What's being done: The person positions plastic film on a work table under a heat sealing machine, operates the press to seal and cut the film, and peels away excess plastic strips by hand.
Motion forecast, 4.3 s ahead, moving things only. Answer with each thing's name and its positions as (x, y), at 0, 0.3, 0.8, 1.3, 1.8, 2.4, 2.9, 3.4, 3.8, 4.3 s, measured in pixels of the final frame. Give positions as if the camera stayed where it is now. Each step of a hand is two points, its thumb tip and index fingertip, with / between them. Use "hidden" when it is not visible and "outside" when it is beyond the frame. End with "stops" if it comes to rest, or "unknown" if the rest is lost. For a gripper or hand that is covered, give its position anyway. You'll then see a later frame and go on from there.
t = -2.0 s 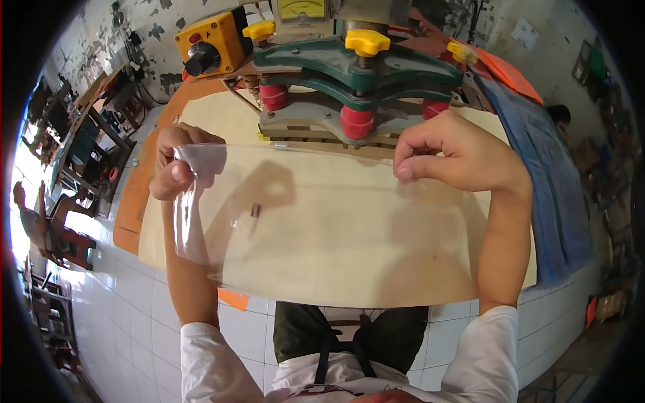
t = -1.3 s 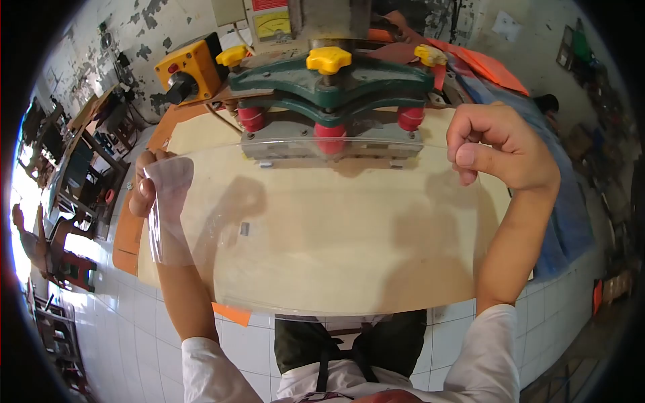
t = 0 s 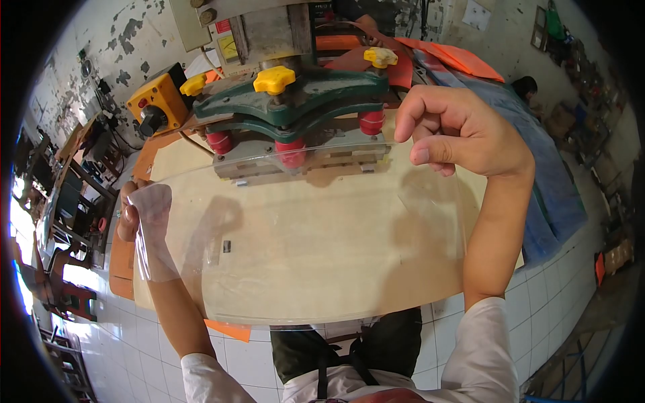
clear plastic film sheet: (300, 237) (299, 237) (301, 237) (302, 236) (302, 235) (298, 227) (276, 232) (273, 230) (280, 232) (293, 247)
left hand: (127, 210)/(136, 207) (126, 210)/(136, 207) (126, 212)/(136, 208) (122, 214)/(134, 206) (121, 212)/(130, 205) (164, 200)/(169, 201) (171, 208)/(183, 204) (172, 202)/(184, 203) (176, 184)/(189, 193) (211, 222)/(214, 210)
right hand: (409, 158)/(406, 143) (411, 157)/(404, 140) (410, 158)/(394, 142) (408, 146)/(397, 154) (428, 151)/(408, 162) (433, 116)/(425, 116) (428, 117)/(429, 121) (426, 112)/(432, 119) (426, 113)/(432, 122) (430, 145)/(432, 150)

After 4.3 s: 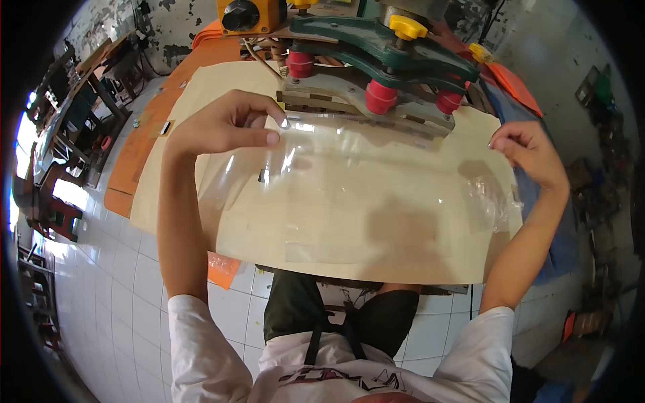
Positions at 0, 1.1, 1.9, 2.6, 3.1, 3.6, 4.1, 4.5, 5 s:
clear plastic film sheet: (358, 189) (371, 208) (371, 208) (375, 212) (373, 211) (354, 207) (340, 318) (341, 358) (344, 206)
left hand: (276, 139)/(278, 130) outside (250, 196)/(261, 180) (233, 132)/(243, 118) (192, 79)/(205, 69) (202, 149)/(218, 147) (155, 342)/(167, 345) (135, 304)/(136, 305) (229, 129)/(225, 127)
right hand: (498, 141)/(496, 146) outside (469, 234)/(468, 210) (520, 186)/(513, 184) (585, 167)/(574, 165) (491, 174)/(487, 183) (507, 321)/(506, 321) (524, 291)/(524, 300) (464, 164)/(467, 167)

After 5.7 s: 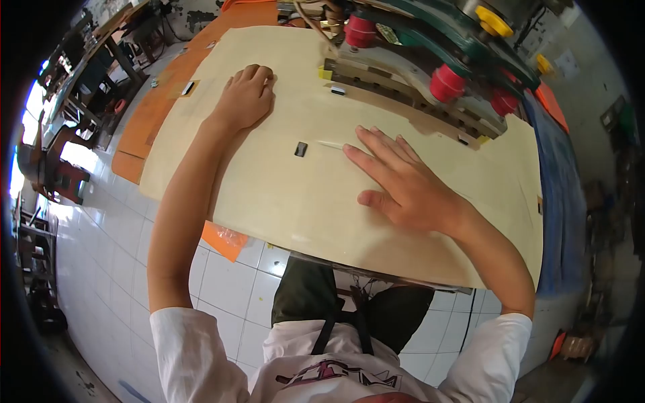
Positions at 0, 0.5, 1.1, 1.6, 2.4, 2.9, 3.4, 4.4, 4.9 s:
left hand: (266, 86)/(267, 77) (277, 89)/(269, 75) (275, 89)/(260, 69) (308, 105)/(292, 77) stops
right hand: (360, 203)/(351, 156) (344, 202)/(333, 158) (335, 196)/(323, 153) (347, 185)/(342, 137) (468, 181)/(476, 156) (466, 181)/(476, 155) unknown

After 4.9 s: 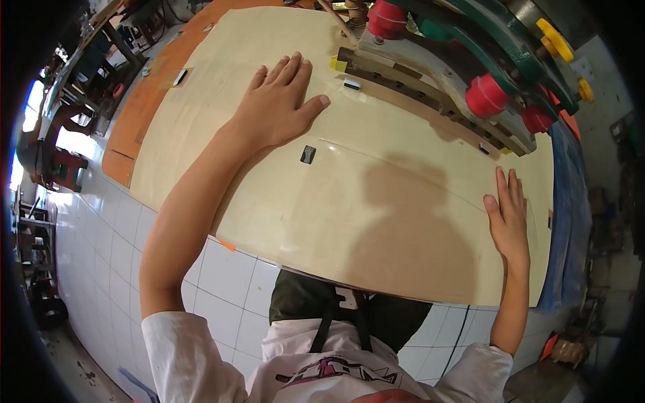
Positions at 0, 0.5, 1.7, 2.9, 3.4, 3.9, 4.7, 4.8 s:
clear plastic film sheet: (378, 193) hidden (378, 192) hidden (395, 197) (379, 196) stops
right hand: (487, 197)/(499, 170) (396, 232)/(387, 176) (463, 187)/(474, 158) unknown

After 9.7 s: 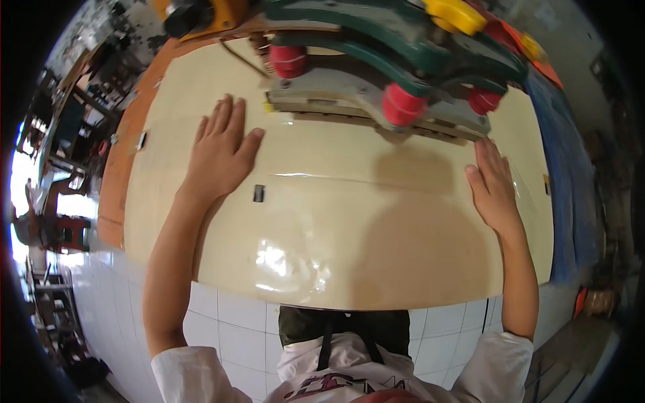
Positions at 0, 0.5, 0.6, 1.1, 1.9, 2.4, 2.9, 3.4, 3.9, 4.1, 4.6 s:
right hand: (470, 168)/(480, 139) (471, 167)/(480, 139) (471, 167)/(480, 139) (471, 168)/(479, 139) (472, 168)/(480, 139) (472, 166)/(480, 138) (478, 168)/(486, 141) (592, 204)/(600, 200) (578, 234)/(586, 230) (575, 232)/(587, 220) (587, 228)/(588, 223)

